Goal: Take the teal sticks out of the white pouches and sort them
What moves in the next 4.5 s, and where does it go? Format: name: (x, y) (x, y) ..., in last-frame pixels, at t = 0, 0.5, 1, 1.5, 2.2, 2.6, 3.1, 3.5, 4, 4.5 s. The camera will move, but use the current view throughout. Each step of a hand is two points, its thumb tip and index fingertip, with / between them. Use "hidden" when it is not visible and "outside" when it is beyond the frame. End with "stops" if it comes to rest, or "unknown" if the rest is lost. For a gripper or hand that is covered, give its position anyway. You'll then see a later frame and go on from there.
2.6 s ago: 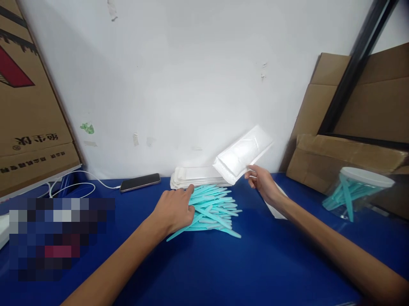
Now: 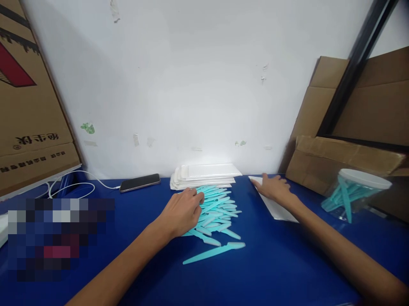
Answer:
white padded pouch: (275, 201) (273, 182) (274, 185) (263, 218) (220, 175) (223, 174) (232, 171) (232, 172) (231, 175) (230, 175)
left hand: (197, 204)/(202, 206) (197, 202)/(203, 203) (205, 196)/(210, 183) (211, 191)/(210, 183) (187, 184)/(188, 173) (194, 184)/(195, 176) (206, 194)/(206, 184) (209, 201)/(208, 189) (213, 207)/(211, 203) (208, 199)/(210, 193)
right hand: (250, 178)/(260, 176) (266, 169)/(266, 165) (251, 169)/(244, 168) (237, 195)/(224, 191) (245, 168)/(243, 173) (250, 167)/(246, 168) (274, 149)/(250, 155) (271, 150)/(246, 157) (267, 154)/(248, 162) (263, 156)/(249, 169)

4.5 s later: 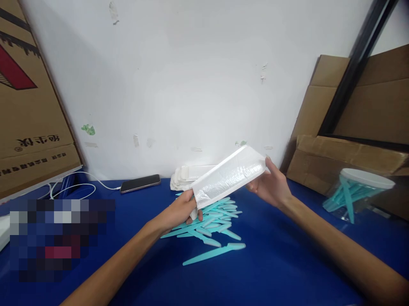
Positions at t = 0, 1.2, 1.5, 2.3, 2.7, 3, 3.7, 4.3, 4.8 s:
white padded pouch: (229, 176) (233, 177) (232, 178) (261, 166) (269, 163) (260, 164) (248, 168) (234, 173) (227, 174)
small bunch of teal sticks: hidden (196, 196) (195, 199) (200, 180) (202, 185) (200, 183) hidden hidden hidden
left hand: (208, 200)/(210, 193) (207, 204)/(207, 198) (208, 208)/(207, 196) (182, 195)/(186, 195) (185, 197)/(189, 198) (188, 196)/(188, 196) (188, 207)/(192, 190) (206, 196)/(205, 188) (205, 194)/(201, 191)
right hand: (262, 156)/(249, 169) (267, 155)/(255, 160) (265, 155)/(255, 162) (295, 157)/(294, 158) (301, 153)/(299, 153) (290, 153)/(292, 156) unknown

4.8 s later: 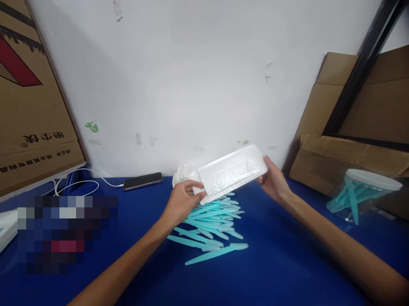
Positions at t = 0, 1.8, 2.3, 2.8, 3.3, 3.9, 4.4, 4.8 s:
white padded pouch: (230, 173) (270, 182) stops
left hand: (208, 192)/(204, 189) (180, 181)/(182, 188) (167, 173)/(166, 188) (172, 185)/(167, 197) (171, 186)/(165, 200) stops

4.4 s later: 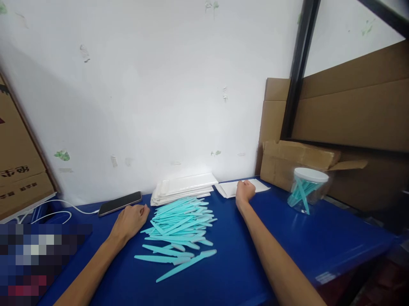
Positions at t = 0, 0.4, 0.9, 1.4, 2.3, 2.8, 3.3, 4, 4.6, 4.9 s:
right hand: (239, 182)/(236, 187) (223, 186)/(222, 190) (221, 186)/(219, 190) (220, 186)/(218, 190) (202, 194)/(203, 198) (201, 188)/(203, 198) (202, 186)/(205, 197) (199, 189)/(205, 199) (199, 188)/(207, 198) (197, 192)/(203, 202)

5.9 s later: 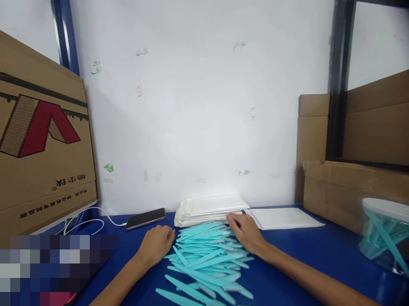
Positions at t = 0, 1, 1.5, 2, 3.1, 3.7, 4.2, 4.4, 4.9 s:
teal stick: outside outside outside outside (233, 296) (223, 286) (222, 288) (218, 289) (217, 290)
left hand: (173, 230)/(168, 243) (174, 232)/(168, 243) (173, 229)/(168, 241) (194, 257)/(187, 260) (218, 295)/(212, 284) (220, 292)/(212, 280) (223, 289)/(212, 276) (220, 276)/(215, 270) (207, 272)/(220, 260)
right hand: (227, 215)/(234, 230) (228, 222)/(236, 237) (229, 225)/(237, 240) (229, 226)/(236, 240) (228, 292)/(240, 284) (233, 295)/(242, 290) (233, 289)/(244, 288) (234, 291)/(243, 288) (231, 288)/(238, 285)

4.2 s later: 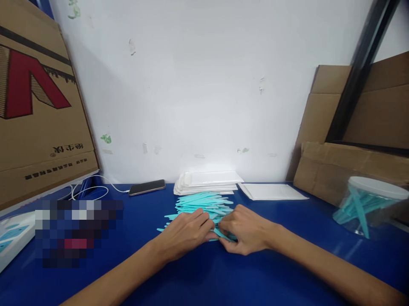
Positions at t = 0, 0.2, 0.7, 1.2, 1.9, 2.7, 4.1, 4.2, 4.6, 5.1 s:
left hand: (216, 238)/(207, 230) (213, 230)/(210, 226) (203, 227)/(215, 218) (203, 215)/(211, 212) (200, 208)/(203, 202) (202, 211)/(202, 210) (194, 222)/(208, 213) (191, 224)/(208, 212) (198, 209)/(198, 205) (185, 220)/(210, 196)
right hand: (224, 239)/(232, 238) (224, 240)/(231, 238) (222, 238)/(228, 236) (216, 223)/(220, 220) (221, 207)/(223, 211) (209, 231)/(216, 223) (219, 214)/(213, 213) (220, 213)/(212, 211) (223, 202)/(219, 202) (220, 211)/(212, 203)

